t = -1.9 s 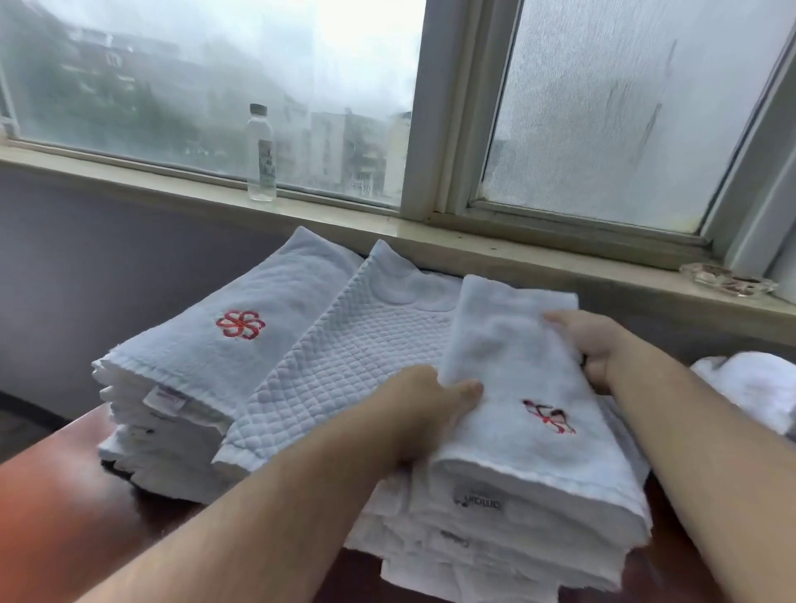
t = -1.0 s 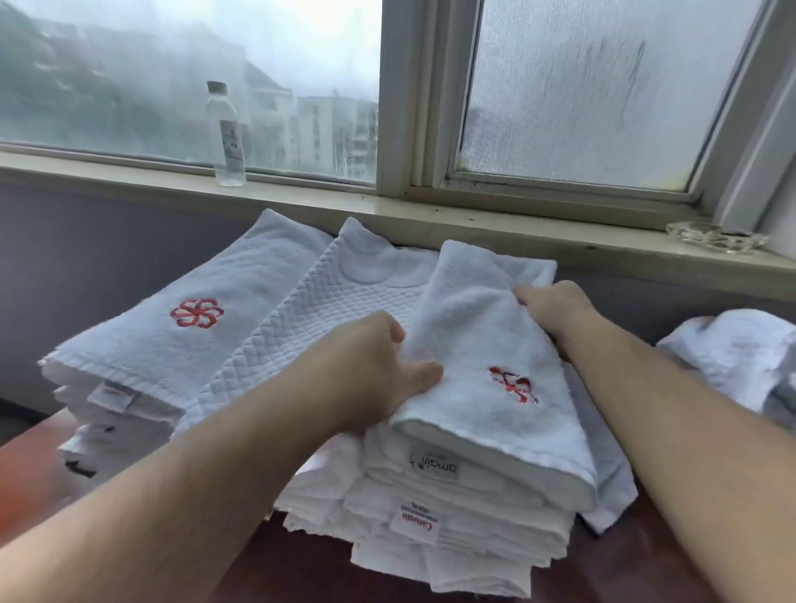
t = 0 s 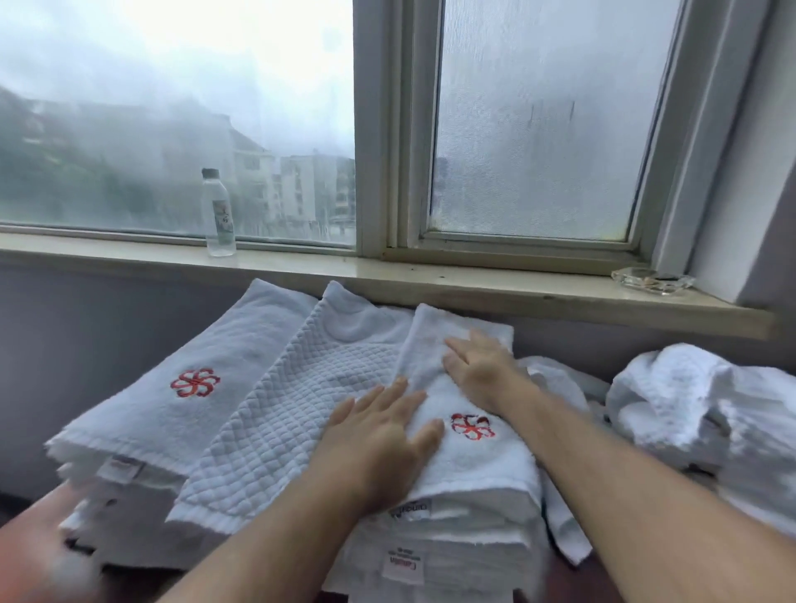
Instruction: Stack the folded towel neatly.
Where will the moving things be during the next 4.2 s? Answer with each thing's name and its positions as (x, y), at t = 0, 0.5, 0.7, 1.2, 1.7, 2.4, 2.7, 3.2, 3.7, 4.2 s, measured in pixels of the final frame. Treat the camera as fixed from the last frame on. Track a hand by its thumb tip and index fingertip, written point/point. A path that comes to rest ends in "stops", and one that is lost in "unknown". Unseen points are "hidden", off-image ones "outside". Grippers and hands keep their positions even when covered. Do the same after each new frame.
white waffle-textured towel: (734, 429) (734, 429) (734, 429) (747, 486) (767, 513) (743, 581) (778, 586) (770, 588) outside outside
left hand: (439, 415)/(423, 380) (625, 521)/(617, 481) (709, 597)/(711, 573) (683, 575)/(671, 532) (677, 553)/(665, 513) (737, 546)/(667, 502) outside/(750, 542) (783, 594)/outside outside (751, 432)/(715, 399)
right hand: (444, 349)/(446, 334) (692, 560)/(674, 547) (786, 584)/(765, 572) outside outside outside outside outside outside/(792, 487) outside

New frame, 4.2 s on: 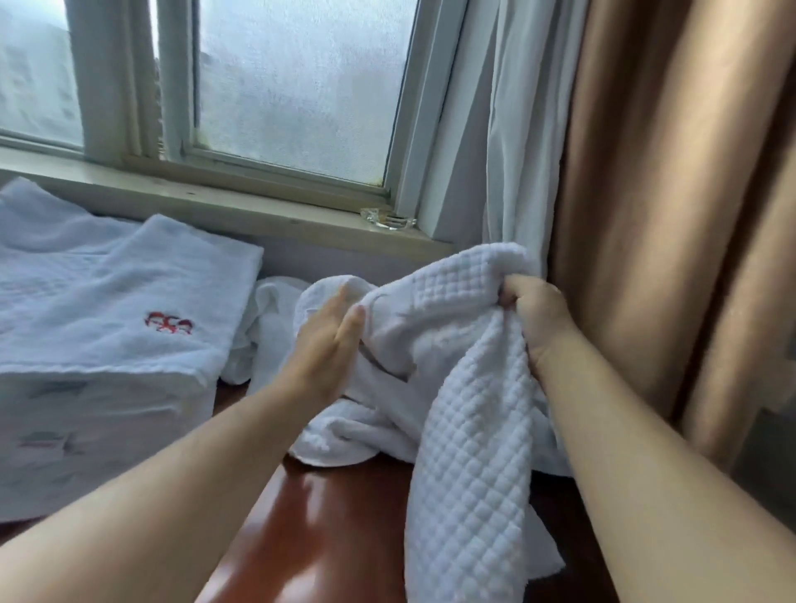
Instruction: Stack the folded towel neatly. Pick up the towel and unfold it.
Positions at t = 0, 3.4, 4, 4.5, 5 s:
white waffle-textured towel: (473, 398) (436, 402) outside outside outside
left hand: (364, 303)/(368, 290) (348, 274)/(333, 267) outside/(61, 510) outside/(289, 536) outside/(230, 594)
right hand: (491, 295)/(485, 291) (510, 303)/(491, 312) outside outside/(403, 598) (352, 573)/(376, 518)

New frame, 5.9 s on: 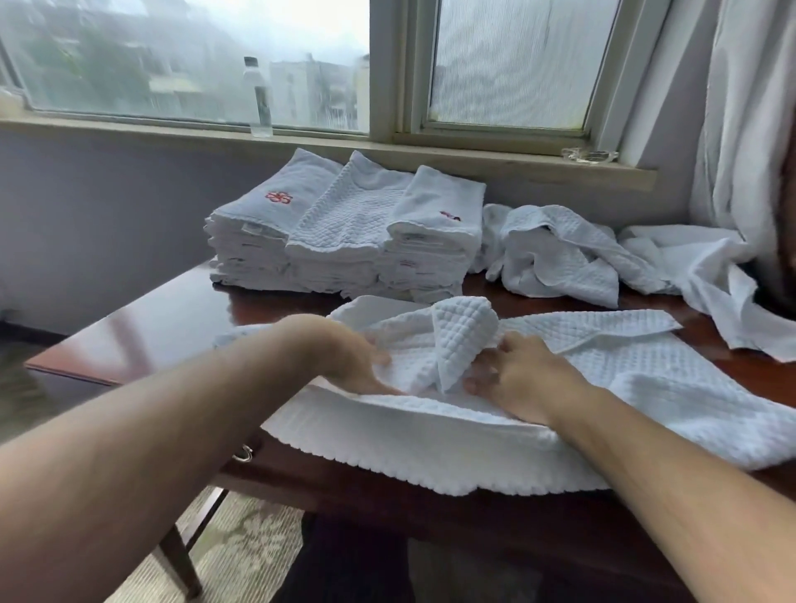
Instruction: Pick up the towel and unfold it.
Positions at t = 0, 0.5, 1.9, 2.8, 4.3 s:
white waffle-textured towel: (473, 404) (489, 410) (463, 436) (455, 420) (548, 420)
left hand: (408, 399)/(387, 361) (428, 402)/(387, 377) (371, 359)/(341, 316) (340, 339)/(329, 319) (561, 329)/(558, 300)
right hand: (458, 380)/(462, 357) (539, 317)/(550, 322) (438, 359)/(458, 340) (437, 332)/(445, 309) (627, 330)/(646, 340)

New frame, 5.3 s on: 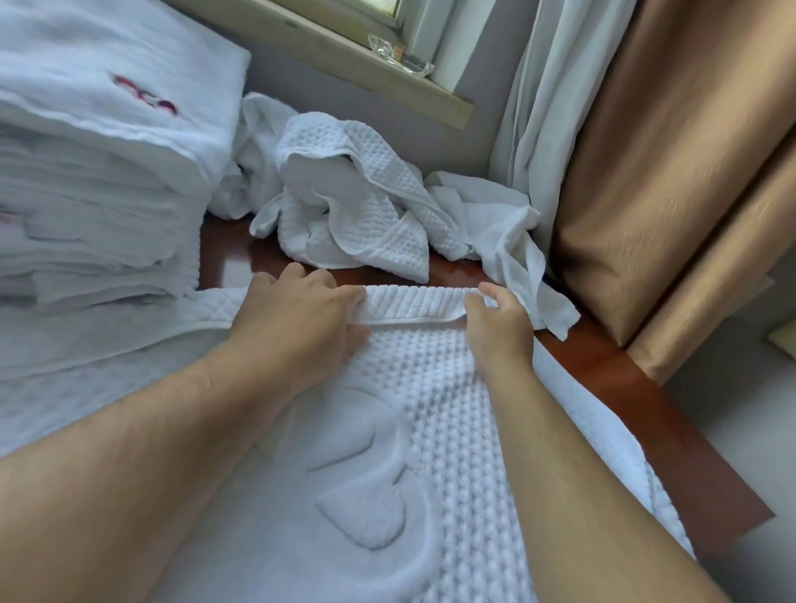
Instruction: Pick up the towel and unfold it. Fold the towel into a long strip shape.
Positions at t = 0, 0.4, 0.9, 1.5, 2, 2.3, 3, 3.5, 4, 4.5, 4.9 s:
white waffle-textured towel: (348, 448) (347, 444) (350, 512) (354, 551) (354, 549) (331, 555) (333, 545) (326, 533) (187, 586) outside outside
left hand: (377, 320)/(366, 281) (350, 301)/(364, 280) (392, 420)/(410, 420) (460, 494)/(436, 470) (469, 516)/(443, 494) (473, 489)/(483, 455) (468, 471)/(484, 445) (265, 467)/(279, 363) outside outside unknown
right hand: (473, 293)/(475, 283) (524, 284)/(511, 285) (539, 342)/(526, 339) (551, 384)/(573, 417) (562, 406)/(563, 409) (572, 431)/(611, 420) (581, 426)/(614, 415) (470, 419)/(466, 398) outside/(80, 379) (67, 461)/(73, 409) outside

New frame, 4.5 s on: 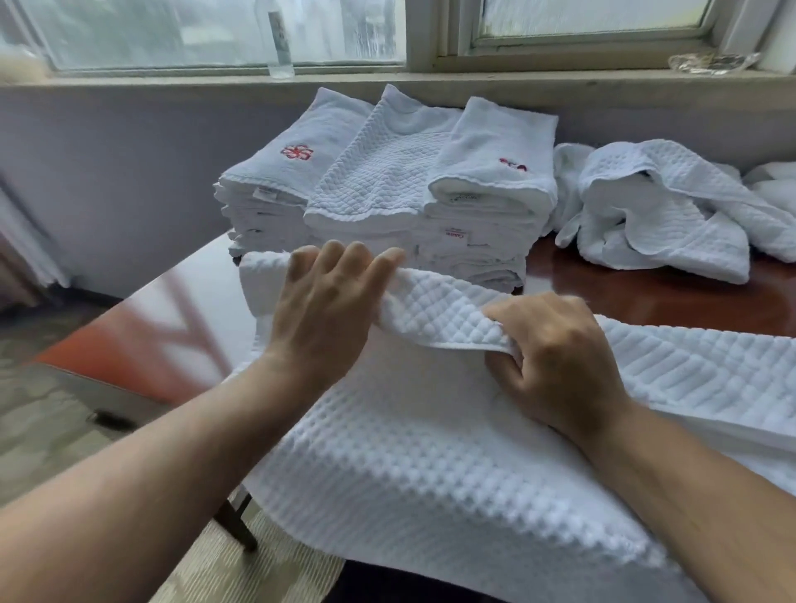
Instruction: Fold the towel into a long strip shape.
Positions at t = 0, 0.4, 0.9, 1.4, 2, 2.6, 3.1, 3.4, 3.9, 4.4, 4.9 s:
white waffle-textured towel: (522, 435) (530, 454) (528, 452) (511, 410) (548, 425) (549, 429) (520, 422) (541, 428) (545, 430) (562, 438) (565, 435)
left hand: (359, 287)/(388, 252) (314, 389)/(339, 364) (287, 404)/(336, 345) (345, 339)/(363, 295) (522, 351)/(538, 320) (545, 382)/(525, 372) (688, 395)/(677, 371) (744, 425)/(740, 395) (752, 455)/(745, 391) (773, 477)/outside (769, 476)/(795, 426)
right hand: (499, 335)/(493, 318) (452, 406)/(465, 399) (428, 414)/(419, 374) (412, 347)/(404, 307) (688, 402)/(656, 352) (643, 386)/(633, 379) outside outside outside outside outside

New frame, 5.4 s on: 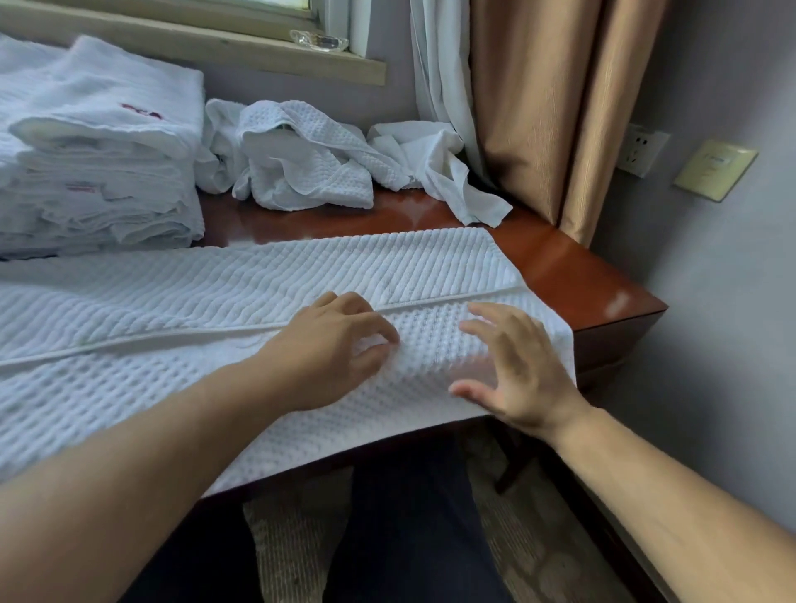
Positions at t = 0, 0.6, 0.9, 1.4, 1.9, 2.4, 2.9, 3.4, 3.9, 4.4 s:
white waffle-textured towel: (243, 348) (232, 360) (229, 323) (294, 288) (304, 310) (234, 289) (157, 303) (59, 316) (87, 326) (135, 324)
left hand: (393, 343)/(401, 336) (427, 433)/(391, 372) (399, 323)/(365, 342) (347, 234)/(326, 222) (343, 248)/(315, 237) (146, 255)/(155, 245) outside outside outside outside
right hand: (449, 382)/(462, 321) (469, 352)/(475, 349) (477, 286)/(500, 278) (485, 216)/(494, 213) (446, 232)/(452, 220) (254, 242)/(260, 241) outside outside outside outside

